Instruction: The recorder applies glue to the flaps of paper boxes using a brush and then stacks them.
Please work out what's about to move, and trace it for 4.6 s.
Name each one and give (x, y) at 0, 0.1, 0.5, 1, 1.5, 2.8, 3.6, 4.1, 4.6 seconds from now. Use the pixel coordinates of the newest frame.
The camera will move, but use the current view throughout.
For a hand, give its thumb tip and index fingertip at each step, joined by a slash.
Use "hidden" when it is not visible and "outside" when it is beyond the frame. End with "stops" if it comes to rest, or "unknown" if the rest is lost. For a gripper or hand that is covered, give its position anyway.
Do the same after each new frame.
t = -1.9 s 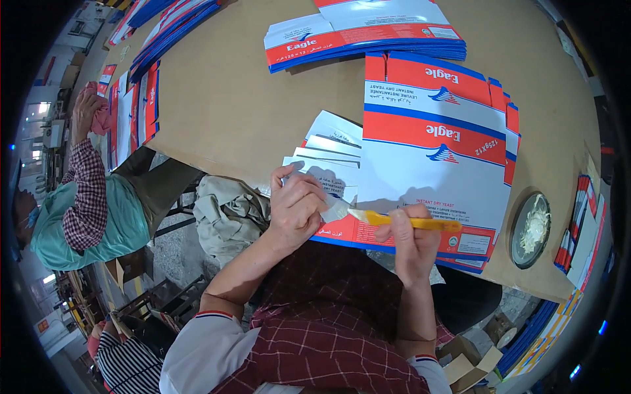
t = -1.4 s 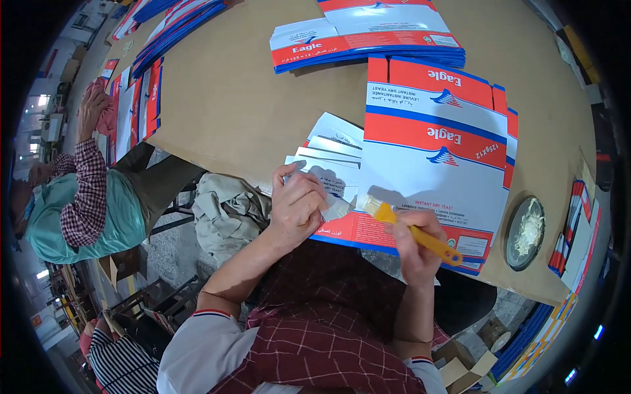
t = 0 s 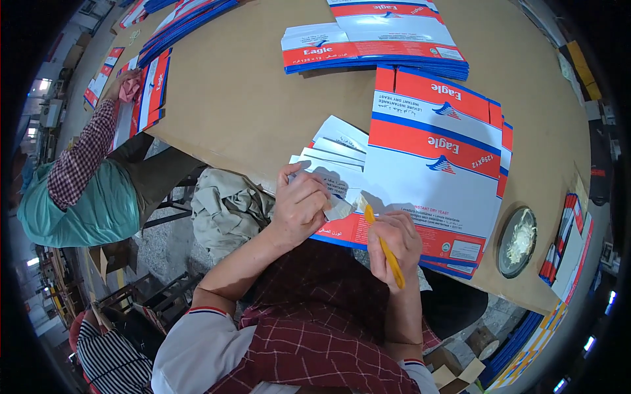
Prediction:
yellow-handled glue brush: (381, 239) (382, 243) (378, 244) (433, 238) (470, 267) (422, 243) (437, 213) (431, 217) (450, 209)
flat red, white and blue Eagle box: (383, 25) (383, 25) (383, 25) (383, 25) (390, 21) (426, 195) (401, 165) stops
right hand: (369, 233)/(375, 226) (368, 239)/(376, 229) (367, 237)/(372, 227) (426, 235)/(431, 229) (463, 265)/(473, 259) (417, 244)/(410, 220) (452, 216)/(436, 204) (446, 219)/(432, 209) (455, 213)/(448, 201)

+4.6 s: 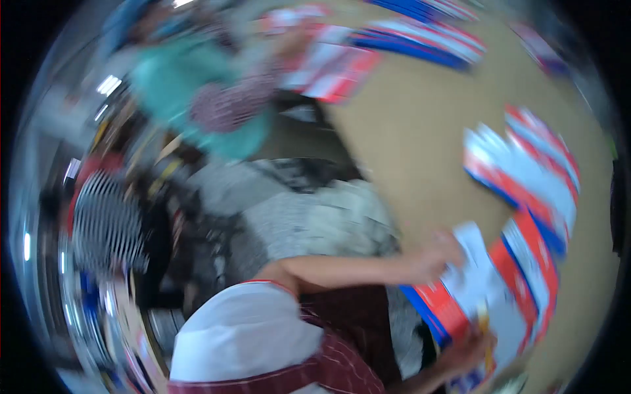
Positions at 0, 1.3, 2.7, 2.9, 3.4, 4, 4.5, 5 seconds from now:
yellow-handled glue brush: (485, 337) hidden hidden hidden hidden hidden (504, 315) (483, 333)
left hand: (444, 267)/(458, 269) (459, 237)/(475, 233) (426, 239)/(434, 228) (427, 236)/(432, 225) (426, 233)/(429, 220) (438, 210)/(446, 200) (438, 222)/(456, 201) (448, 268)/(465, 255)
right hand: (486, 342)/(487, 331) (524, 267)/(522, 260) (522, 289)/(521, 277) (524, 288)/(524, 275) (528, 286)/(526, 274) (523, 294)/(519, 287) (506, 305)/(503, 302) (485, 333)/(488, 327)

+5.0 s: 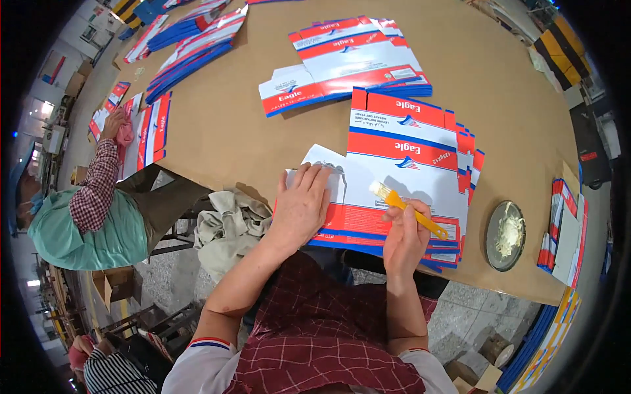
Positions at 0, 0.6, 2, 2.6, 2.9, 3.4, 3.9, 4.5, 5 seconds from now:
yellow-handled glue brush: (409, 210) (402, 216) (376, 225) (372, 230) (371, 232) (368, 237) (354, 241) (360, 239) (352, 253)
left hand: (322, 192)/(326, 170) (316, 203)/(321, 175) (310, 215)/(294, 217) stops
right hand: (411, 208)/(409, 202) (408, 218)/(408, 208) (363, 225)/(360, 234) (362, 226)/(363, 224) (355, 232)/(360, 230) (351, 235)/(357, 230) (335, 240)/(340, 236) (349, 238)/(352, 230) (344, 265)/(335, 248)

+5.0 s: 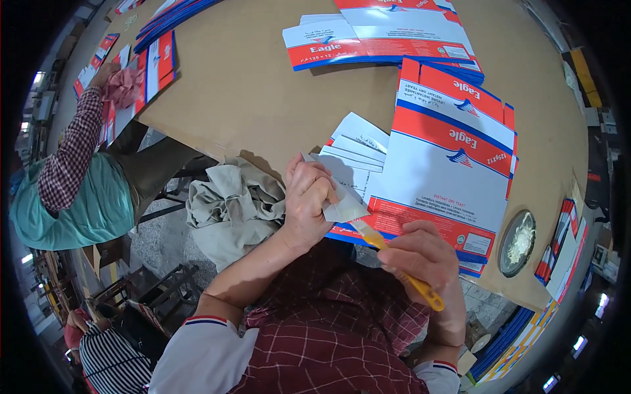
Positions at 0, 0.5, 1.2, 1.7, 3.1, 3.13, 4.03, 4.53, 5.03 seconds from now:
yellow-handled glue brush: (397, 263) (394, 249) (475, 212) (487, 267) (399, 229) (398, 231) (390, 231) (399, 215) (417, 207)
flat red, white and blue Eagle box: (391, 22) (391, 22) (400, 20) (454, 5) (433, 161) stops
left hand: (340, 197)/(327, 201) (342, 198)/(328, 203) (353, 73)/(350, 38) (326, 46)/(351, 7) (318, 194)/(322, 198) (318, 195)/(322, 198) (321, 194)/(320, 199) (322, 199)/(316, 203) (325, 196)/(314, 201)
right hand: (384, 274)/(380, 258) (384, 258)/(382, 240) (481, 218)/(480, 207) (489, 273)/(494, 264) (396, 218)/(396, 218) (390, 221)/(392, 222) (378, 224)/(389, 228) (397, 205)/(399, 216) (407, 200)/(401, 207)

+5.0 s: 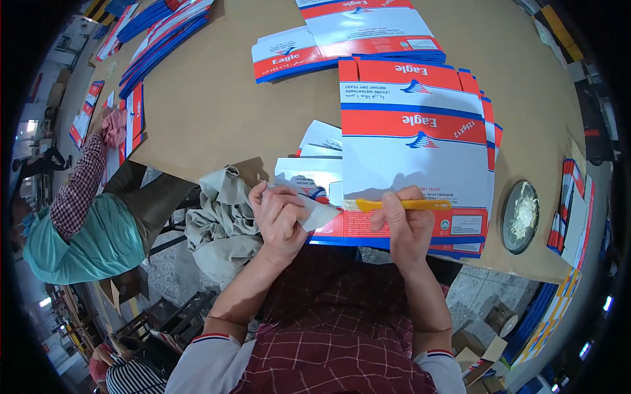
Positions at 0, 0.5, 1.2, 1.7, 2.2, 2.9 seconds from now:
yellow-handled glue brush: (396, 205) (388, 204) (397, 208) (392, 214) (379, 249) (390, 224)
left hand: (312, 208)/(301, 215) (315, 207)/(302, 213) (316, 207)/(314, 209) (316, 206)/(306, 209) stops
right hand: (384, 200)/(382, 207) (376, 200)/(377, 209) (388, 204)/(389, 212) (381, 212)/(384, 209) (361, 247)/(362, 242) (372, 224)/(378, 223)

